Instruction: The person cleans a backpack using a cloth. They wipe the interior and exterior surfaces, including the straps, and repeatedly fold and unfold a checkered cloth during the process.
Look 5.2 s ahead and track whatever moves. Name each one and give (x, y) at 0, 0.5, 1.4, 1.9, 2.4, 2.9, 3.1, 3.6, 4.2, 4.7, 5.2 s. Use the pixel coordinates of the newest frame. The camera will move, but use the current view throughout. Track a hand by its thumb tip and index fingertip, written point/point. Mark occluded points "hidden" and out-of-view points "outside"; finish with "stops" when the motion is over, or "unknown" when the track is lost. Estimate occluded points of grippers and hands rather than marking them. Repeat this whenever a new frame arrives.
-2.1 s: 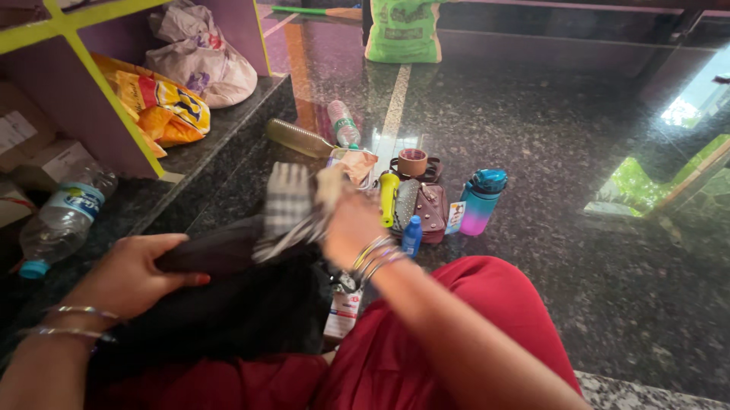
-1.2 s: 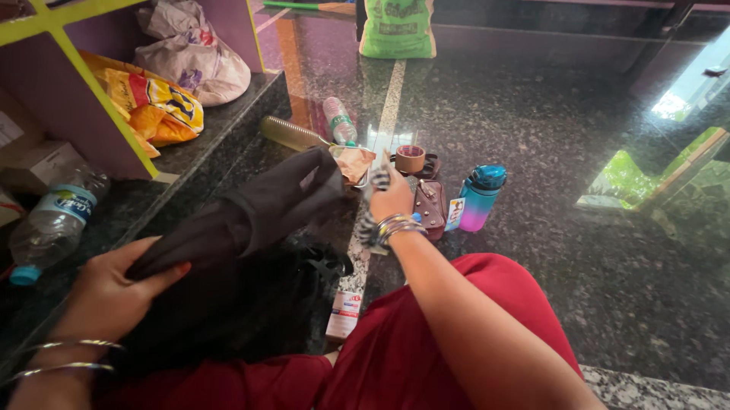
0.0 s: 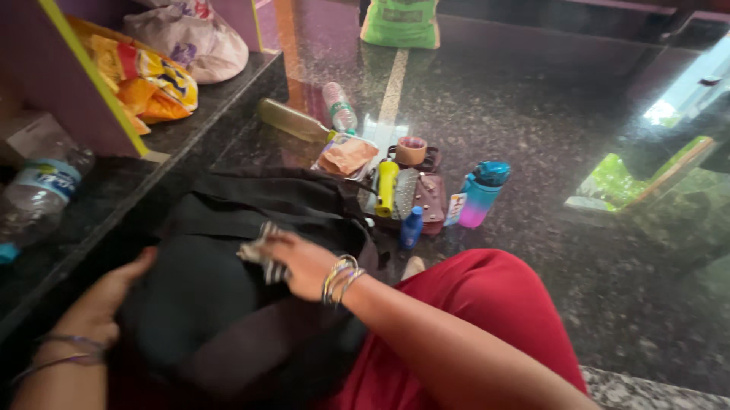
black backpack: (251, 285) (257, 287) (261, 291) (257, 286) (259, 285) (264, 279) (270, 279) (255, 270) (245, 259) (247, 256) (246, 251)
checkered cloth: (262, 253) (281, 234) (202, 232) (329, 199) (263, 233) (347, 177) (355, 205) (377, 238) (387, 249) (343, 328) (362, 297)
left hand: (159, 259)/(167, 281) (184, 288)/(150, 268) (182, 301)/(157, 271) (178, 300)/(158, 271) (232, 287)/(216, 266) (196, 256)/(193, 239) (207, 298)/(195, 262) (287, 364)/(304, 315) (243, 295)/(249, 248) (235, 284)/(237, 235) (239, 276)/(239, 220)
right hand: (291, 273)/(249, 245) (264, 262)/(247, 261) (222, 254)/(216, 250) (336, 202)/(340, 192) (289, 226)/(261, 217) (362, 162)/(360, 161) (358, 166)/(363, 174) (379, 211)/(381, 208) (381, 238)/(372, 231) (323, 318)/(315, 298) (332, 308)/(331, 282)

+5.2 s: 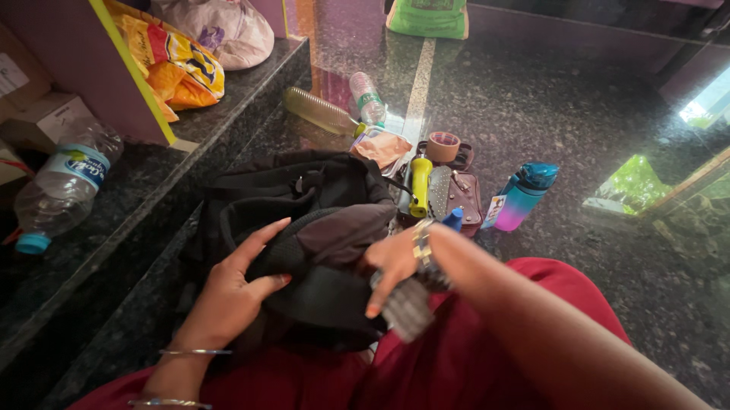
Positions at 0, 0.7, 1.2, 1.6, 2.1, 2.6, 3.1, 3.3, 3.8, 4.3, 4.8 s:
black backpack: (297, 251) (281, 245) (290, 255) (282, 258) (287, 255) (281, 268) (292, 271) (290, 269) (296, 272) (262, 271) (254, 320)
checkered cloth: (405, 302) (420, 242) (398, 284) (398, 257) (365, 163) (365, 253) (336, 260) (344, 275) (363, 326) (369, 285) (348, 208)
left hand: (289, 276)/(290, 218) (361, 254)/(351, 214) (277, 224)/(297, 249) (321, 254)/(342, 257) (301, 308)/(334, 275) (309, 268)/(317, 254) (271, 160)/(266, 139) (269, 190)/(262, 161) (235, 281)/(172, 261) (214, 304)/(182, 322) (150, 320)/(137, 345)
right hand: (377, 312)/(370, 284) (379, 231)/(371, 200) (363, 263)/(369, 228) (383, 237)/(392, 219) (393, 145)/(412, 113) (348, 227)/(373, 213) (317, 250)/(309, 225) (324, 263)/(326, 249) (335, 328)/(336, 321) (339, 278)/(351, 268) (334, 203)/(339, 179)

